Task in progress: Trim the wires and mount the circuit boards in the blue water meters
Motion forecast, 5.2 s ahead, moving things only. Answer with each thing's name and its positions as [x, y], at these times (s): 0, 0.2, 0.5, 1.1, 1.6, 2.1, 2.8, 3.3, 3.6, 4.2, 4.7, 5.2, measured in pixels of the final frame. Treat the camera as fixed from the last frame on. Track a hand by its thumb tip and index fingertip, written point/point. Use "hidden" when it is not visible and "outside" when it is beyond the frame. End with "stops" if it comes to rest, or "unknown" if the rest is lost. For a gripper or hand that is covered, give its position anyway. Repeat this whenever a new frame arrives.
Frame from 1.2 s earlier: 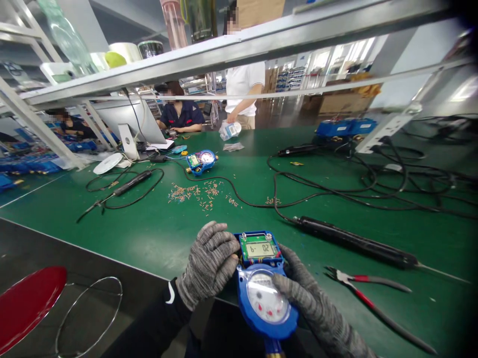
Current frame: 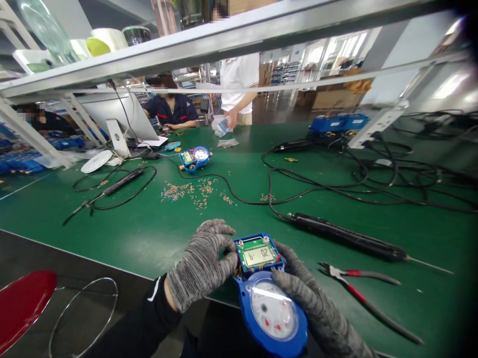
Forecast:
blue water meter with LCD board: [267, 292] [259, 292] [257, 285] [262, 284] [270, 296] [272, 298] [272, 294] [270, 297] [269, 294] [269, 294] [269, 300] [279, 295]
left hand: [231, 251]/[235, 252] [234, 251]/[232, 250] [233, 251]/[234, 243] [232, 251]/[249, 251] [234, 257]/[242, 254] [231, 272]/[241, 262] [242, 287]/[244, 271] [230, 279]/[246, 270] [225, 271]/[238, 259] [233, 262]/[245, 254] [225, 269]/[233, 264] [246, 320]/[220, 265]
right hand: [278, 266]/[271, 244] [293, 278]/[274, 246] [302, 288]/[280, 249] [313, 299]/[287, 254] [297, 280]/[280, 250] [284, 271]/[274, 246] [283, 272]/[274, 246] [284, 270]/[274, 246] [285, 270]/[274, 246] [282, 268]/[274, 245] [278, 273]/[272, 248] [294, 275]/[281, 250]

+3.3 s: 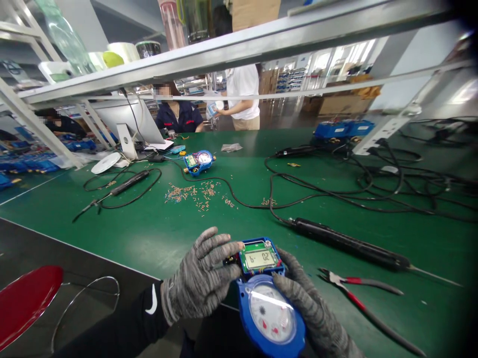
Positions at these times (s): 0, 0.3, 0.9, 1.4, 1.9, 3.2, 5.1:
blue water meter with LCD board: [267, 296] [266, 294] [267, 294] [268, 299] [277, 295] [205, 253] [98, 214]
left hand: [228, 276]/[243, 268] [223, 269]/[236, 257] [232, 261]/[243, 253] [224, 267]/[232, 262] [243, 317]/[219, 262] [215, 278]/[186, 255] [169, 187]/[169, 185]
right hand: [280, 269]/[273, 247] [281, 270]/[273, 247] [278, 267]/[272, 246] [274, 271]/[270, 249] [290, 274]/[280, 251] [231, 277]/[233, 249] unknown

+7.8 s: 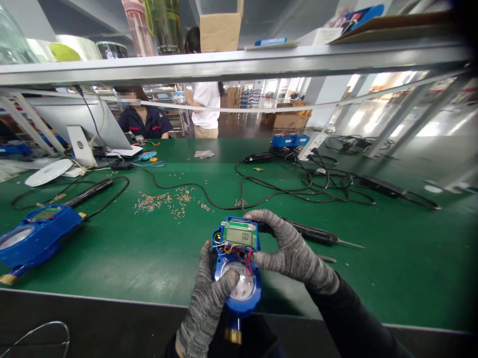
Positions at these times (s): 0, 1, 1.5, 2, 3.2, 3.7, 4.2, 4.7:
blue water meter with LCD board: [238, 266] [237, 262] [238, 263] [242, 264] [239, 266] [243, 262] [244, 262] [247, 264]
left hand: [235, 268]/[213, 241] [242, 232]/[240, 227] [237, 245]/[231, 231] [226, 244]/[227, 244] [227, 232]/[227, 235] [232, 236]/[227, 220] [230, 231]/[228, 221] [230, 234]/[232, 234]
right hand: [250, 255]/[249, 217] [248, 227]/[251, 202] [252, 227]/[254, 206] [257, 227]/[255, 209] [253, 226]/[252, 211] [261, 224]/[260, 211] [262, 223]/[261, 211] [265, 223]/[264, 211]

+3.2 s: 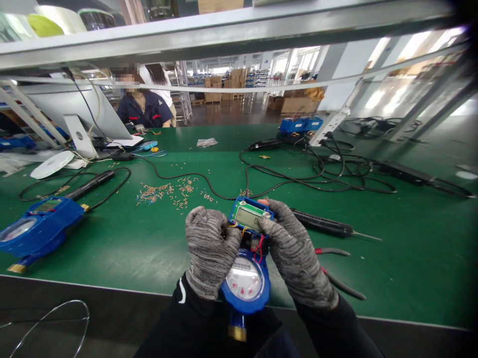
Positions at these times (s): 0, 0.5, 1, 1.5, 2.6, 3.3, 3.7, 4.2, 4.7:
left hand: [231, 225]/[232, 227] [237, 229]/[232, 211] [235, 224]/[233, 213] [235, 227]/[237, 227] [239, 228]/[238, 230] [235, 227]/[235, 233] [230, 224]/[230, 232] [232, 223]/[234, 228] [236, 231]/[237, 232]
right hand: [261, 218]/[261, 202] [271, 216]/[269, 202] [272, 215]/[271, 202] [275, 215]/[274, 202] [267, 219]/[268, 203] [264, 222]/[267, 205] [264, 222]/[269, 206] [269, 220]/[269, 207] [268, 219]/[271, 206]

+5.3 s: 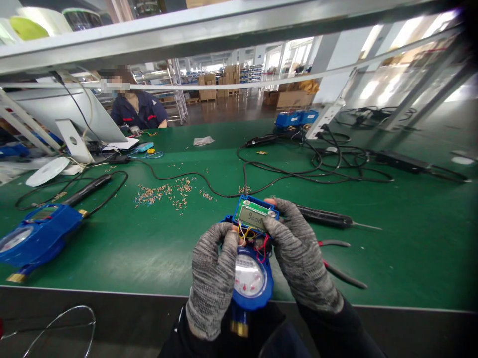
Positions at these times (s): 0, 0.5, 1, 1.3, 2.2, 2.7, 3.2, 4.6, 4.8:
left hand: [232, 232]/[236, 232] [233, 230]/[233, 228] [230, 223]/[231, 224] [227, 222]/[228, 219] [238, 222]/[238, 224] [239, 229]/[237, 225] [240, 226]/[240, 230] [237, 236]/[234, 203] [234, 237]/[233, 234]

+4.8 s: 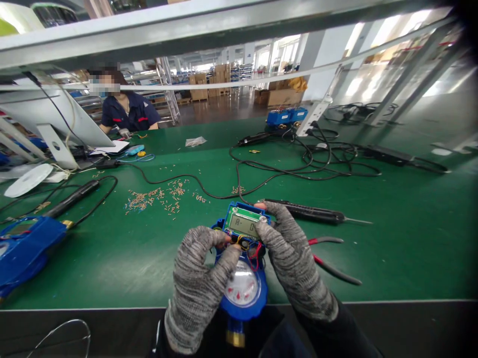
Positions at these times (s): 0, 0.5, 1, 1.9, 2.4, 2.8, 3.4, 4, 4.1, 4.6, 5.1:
left hand: [226, 244]/[224, 241] [228, 242]/[230, 241] [230, 243]/[232, 243] [230, 243]/[231, 244] [228, 246]/[227, 244] [228, 240]/[229, 242] [232, 239]/[232, 240] [232, 249]/[234, 248] [225, 244]/[228, 244] stops

